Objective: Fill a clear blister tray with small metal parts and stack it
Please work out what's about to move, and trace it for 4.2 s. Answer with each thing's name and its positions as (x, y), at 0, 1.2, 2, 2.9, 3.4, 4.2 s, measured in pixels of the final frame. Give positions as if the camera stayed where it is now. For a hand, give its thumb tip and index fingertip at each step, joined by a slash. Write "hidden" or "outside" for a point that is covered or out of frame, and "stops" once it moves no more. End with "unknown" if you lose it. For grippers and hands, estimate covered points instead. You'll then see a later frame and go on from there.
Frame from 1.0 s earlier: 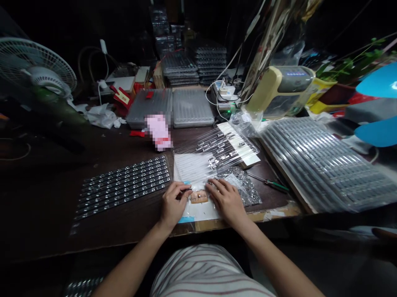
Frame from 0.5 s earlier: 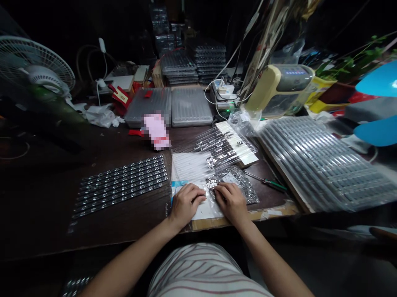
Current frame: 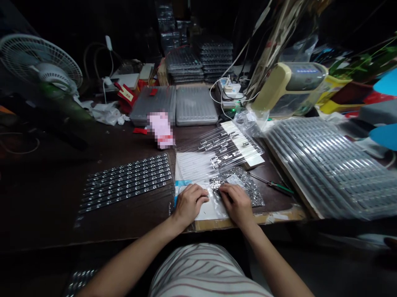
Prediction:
small black metal clip: hidden hidden (188, 165) (197, 198) (187, 193) (185, 181)
left hand: (208, 197)/(209, 196) (164, 184)/(168, 181) (189, 165)/(193, 161) (201, 195)/(201, 196) (192, 189)/(195, 187) (190, 180)/(192, 179)
right hand: (222, 192)/(218, 190) (207, 195)/(205, 187) (228, 192)/(221, 187) (223, 194)/(219, 191) (201, 194)/(199, 195) (218, 191)/(215, 189)

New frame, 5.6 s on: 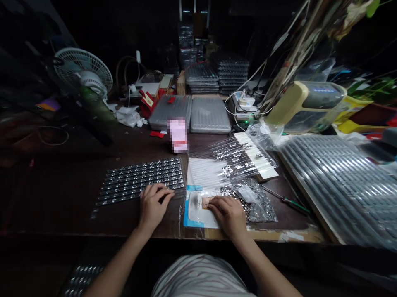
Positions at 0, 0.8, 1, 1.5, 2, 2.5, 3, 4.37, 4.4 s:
small black metal clip: hidden hidden (214, 149) (194, 194) (209, 203) (203, 199) (197, 198) hidden hidden
left hand: (172, 192)/(173, 192) (217, 149)/(219, 149) (215, 148)/(216, 150) (201, 197)/(200, 192) (212, 203)/(213, 201) (206, 196)/(209, 196) (205, 196)/(207, 195) (203, 195)/(205, 194) (197, 193)/(200, 192)
right hand: (210, 203)/(211, 204) (243, 208)/(237, 200) (241, 204)/(234, 202) (239, 203)/(236, 203) (236, 203)/(231, 198) (214, 201)/(214, 202) (219, 203)/(216, 194) (227, 204)/(225, 201) (224, 205)/(223, 203)

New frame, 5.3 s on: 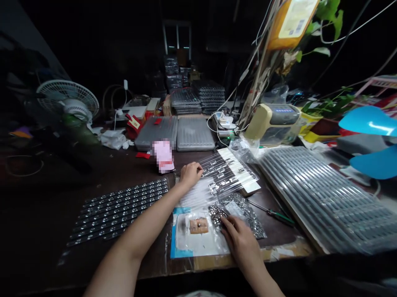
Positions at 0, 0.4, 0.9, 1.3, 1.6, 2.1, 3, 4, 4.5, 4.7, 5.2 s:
small black metal clip: (200, 170) (181, 203) (195, 224) (196, 225) (186, 221) (183, 219) hidden hidden hidden hidden hidden
left hand: (203, 169)/(204, 170) (184, 201)/(187, 198) (197, 225)/(199, 222) (197, 225)/(200, 224) (190, 217)/(193, 216) (190, 216)/(192, 216) (205, 227)/(208, 227) (205, 196)/(207, 194) (202, 201)/(206, 198) (199, 202)/(204, 200) (198, 201)/(202, 199)
right hand: (225, 226)/(222, 218) (223, 221)/(221, 222) (225, 221)/(219, 216) (216, 221)/(212, 218) (199, 223)/(197, 222) (216, 222)/(210, 214) (222, 221)/(217, 218) (213, 225)/(211, 214) (246, 177)/(241, 171) (235, 174)/(233, 172) (227, 168)/(220, 162)

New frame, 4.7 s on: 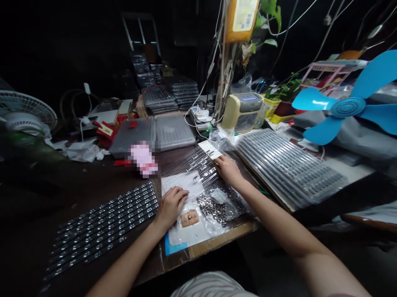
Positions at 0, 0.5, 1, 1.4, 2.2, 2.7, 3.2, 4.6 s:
small black metal clip: hidden (184, 195) (161, 212) (169, 229) (185, 216) (180, 215) (171, 214) hidden
left hand: (185, 197)/(190, 193) (184, 196)/(188, 193) (163, 210)/(166, 204) (171, 229)/(174, 225) (186, 218)/(189, 213) (181, 215)/(186, 212) (177, 212)/(180, 210) (158, 215)/(161, 213)
right hand: (215, 163)/(213, 162) (207, 160)/(201, 155) (213, 210)/(211, 209) (214, 208)/(211, 209) (206, 217)/(200, 214) (192, 214)/(192, 216) (198, 213)/(194, 205) (202, 213)/(198, 211)

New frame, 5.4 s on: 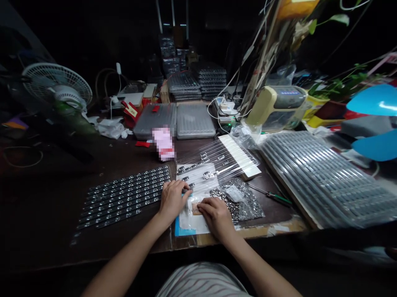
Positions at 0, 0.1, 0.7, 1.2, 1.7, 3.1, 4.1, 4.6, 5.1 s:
small black metal clip: (189, 187) (188, 188) (182, 191) (198, 206) (199, 207) hidden hidden hidden hidden
left hand: (191, 190)/(189, 190) (190, 191)/(189, 190) (182, 191)/(186, 186) (200, 207)/(203, 205) (201, 207)/(204, 207) (209, 208)/(211, 206) (149, 203)/(152, 201) (188, 183)/(188, 181) (183, 187)/(187, 183)
right hand: (201, 207)/(198, 205) (206, 207)/(203, 200) (222, 202)/(219, 200) (225, 202)/(221, 199) (223, 203)/(219, 200) (224, 205)/(220, 203) (199, 208)/(197, 207) (218, 205)/(214, 198) (223, 202)/(218, 200)

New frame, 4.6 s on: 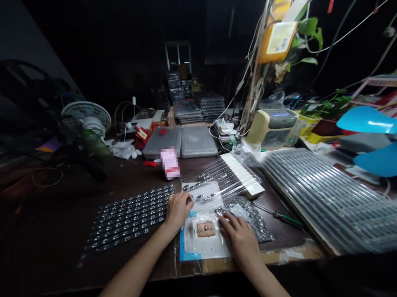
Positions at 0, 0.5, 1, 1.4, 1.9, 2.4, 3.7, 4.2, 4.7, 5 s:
small black metal clip: (189, 199) (186, 203) (201, 228) (203, 229) (195, 225) (193, 224) hidden hidden hidden hidden
small black metal clip: hidden hidden hidden hidden hidden hidden hidden hidden (182, 203) (186, 223)
left hand: (191, 202)/(191, 200) (186, 206)/(190, 202) (202, 230)/(205, 226) (204, 228)/(206, 227) (197, 223)/(200, 221) (199, 221)/(201, 220) (171, 220)/(171, 219) (170, 209)/(172, 209) (183, 205)/(185, 202) (189, 224)/(192, 221)
right hand: (221, 225)/(217, 218) (226, 222)/(221, 220) (229, 223)/(221, 217) (227, 223)/(220, 219) (205, 226)/(203, 227) (219, 225)/(217, 218) (218, 227)/(215, 226) (203, 228)/(202, 228) (202, 226)/(204, 229) (212, 225)/(210, 218)

